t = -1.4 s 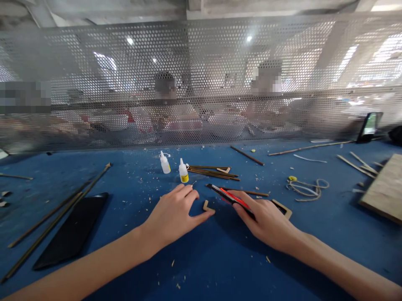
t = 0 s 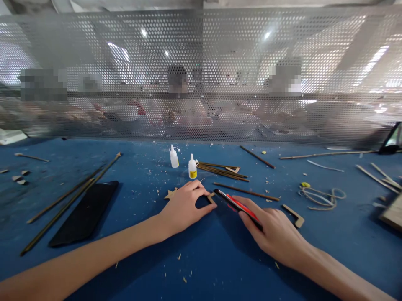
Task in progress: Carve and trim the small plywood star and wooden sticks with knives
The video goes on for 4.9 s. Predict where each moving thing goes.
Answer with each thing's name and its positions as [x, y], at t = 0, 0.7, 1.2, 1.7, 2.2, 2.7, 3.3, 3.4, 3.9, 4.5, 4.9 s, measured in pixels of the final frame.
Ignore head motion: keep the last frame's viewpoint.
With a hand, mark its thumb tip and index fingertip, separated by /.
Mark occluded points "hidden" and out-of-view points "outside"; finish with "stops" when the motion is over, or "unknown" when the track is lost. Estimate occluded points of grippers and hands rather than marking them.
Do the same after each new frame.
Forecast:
right hand: [243, 214]/[233, 197] [242, 213]/[232, 196] [239, 218]/[228, 198] [237, 217]/[227, 198] [238, 218]/[228, 197] [237, 216]/[228, 197] [240, 218]/[230, 199] [241, 219]/[231, 200] [240, 220]/[230, 200] [241, 223]/[231, 201] [235, 215]/[227, 198]

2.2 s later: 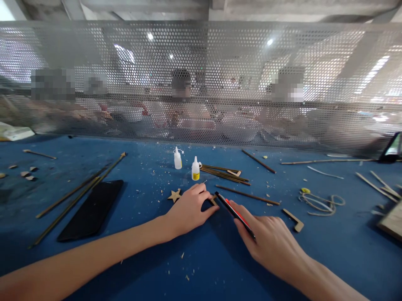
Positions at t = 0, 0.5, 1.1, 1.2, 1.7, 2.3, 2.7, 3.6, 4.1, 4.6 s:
red utility knife: [236, 215] [235, 211] [239, 214] [240, 216] [238, 215] [240, 217] [234, 211] [248, 222] [238, 184] [246, 189]
right hand: [239, 219]/[230, 200] [238, 218]/[230, 199] [241, 220]/[232, 201] [242, 221]/[232, 202] [241, 221]/[232, 202] [242, 224]/[232, 203] [236, 217]/[229, 200] [252, 232]/[245, 209] [242, 188]/[238, 185] [245, 193]/[242, 192]

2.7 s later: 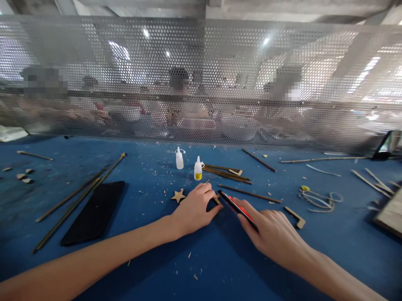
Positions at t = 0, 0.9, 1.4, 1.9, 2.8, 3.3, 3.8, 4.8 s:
red utility knife: [239, 210] [254, 221] [242, 184] [250, 189] [268, 205] [264, 218] stops
small L-shaped plywood piece: [217, 199] [217, 199] [221, 198] [221, 197] [219, 198] [221, 205] [222, 208] [222, 209]
left hand: [222, 206]/[217, 203] [222, 206]/[218, 201] [220, 202]/[222, 197] [220, 200]/[220, 196] [222, 201]/[222, 199] [222, 212]/[225, 207] [224, 217]/[224, 213] [225, 215]/[224, 213]
right hand: [241, 216]/[233, 199] [258, 231]/[250, 208] [247, 188]/[242, 184] [249, 192]/[246, 191] [248, 199]/[246, 193] [243, 209]/[240, 203] [242, 210]/[239, 206] [240, 210]/[239, 211]

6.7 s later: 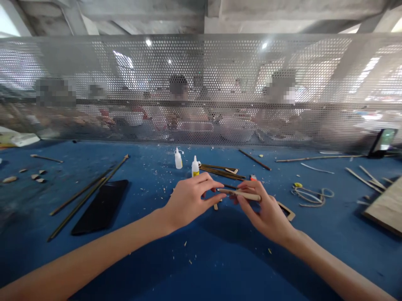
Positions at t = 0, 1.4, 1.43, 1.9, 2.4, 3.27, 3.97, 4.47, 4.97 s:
wooden-handled carving knife: [242, 195] [287, 184] [289, 184] [218, 165] [194, 215] [228, 224] [245, 181] [242, 187] [238, 189]
left hand: [226, 195]/[224, 187] [196, 171]/[198, 177] [197, 170]/[202, 174] [232, 171]/[256, 173] [259, 190]/[262, 179] unknown
right hand: [239, 199]/[238, 188] [278, 182]/[283, 184] [280, 181]/[287, 184] [221, 186]/[206, 174] [181, 237]/[189, 186] [213, 231]/[213, 213] [236, 176]/[236, 186] [233, 184]/[234, 192] [226, 192]/[230, 197]

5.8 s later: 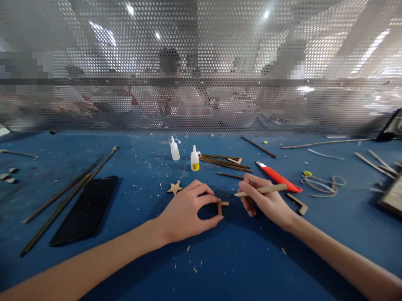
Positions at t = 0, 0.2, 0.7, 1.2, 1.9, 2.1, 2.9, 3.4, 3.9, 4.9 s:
wooden-handled carving knife: [262, 191] [260, 191] [257, 192] [254, 190] [250, 185] [250, 187] [267, 183] [246, 196] [238, 192] [237, 188]
left hand: [221, 218]/[222, 203] [222, 219]/[223, 205] [223, 219]/[224, 208] [223, 218]/[224, 206] [224, 218]/[224, 206] [223, 218]/[223, 207] [221, 217]/[225, 205] [217, 217]/[228, 207] [218, 220]/[226, 207] [221, 222]/[224, 211]
right hand: [240, 181]/[245, 196] [240, 181]/[246, 200] [236, 184]/[242, 200] [231, 186]/[241, 199] [231, 184]/[242, 198] [230, 183]/[242, 197] [248, 173]/[250, 191] [239, 161]/[251, 180] [235, 159]/[253, 182] [228, 159]/[243, 180]

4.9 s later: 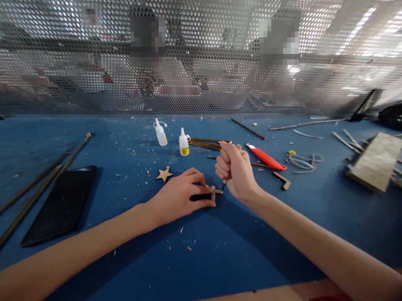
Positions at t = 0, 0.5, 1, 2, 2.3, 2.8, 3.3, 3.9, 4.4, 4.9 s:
wooden-handled carving knife: [229, 170] [229, 168] [227, 169] [234, 171] [234, 171] [228, 171] [240, 171] [228, 173] [229, 171] [243, 173]
left hand: [213, 203]/[216, 193] [214, 203]/[217, 193] [214, 204]/[216, 193] [215, 204]/[216, 192] [214, 203]/[216, 193] [214, 203]/[216, 193] [215, 202]/[216, 191] [214, 204]/[218, 194] [215, 205]/[219, 195] [212, 184]/[209, 186]
right hand: [220, 140]/[235, 162] [219, 140]/[233, 160] [216, 143]/[233, 163] [229, 143]/[243, 163] [229, 142]/[240, 165] [213, 148]/[233, 166] [238, 143]/[244, 168] [211, 151]/[233, 171] [211, 149]/[230, 166] [239, 139]/[255, 160]

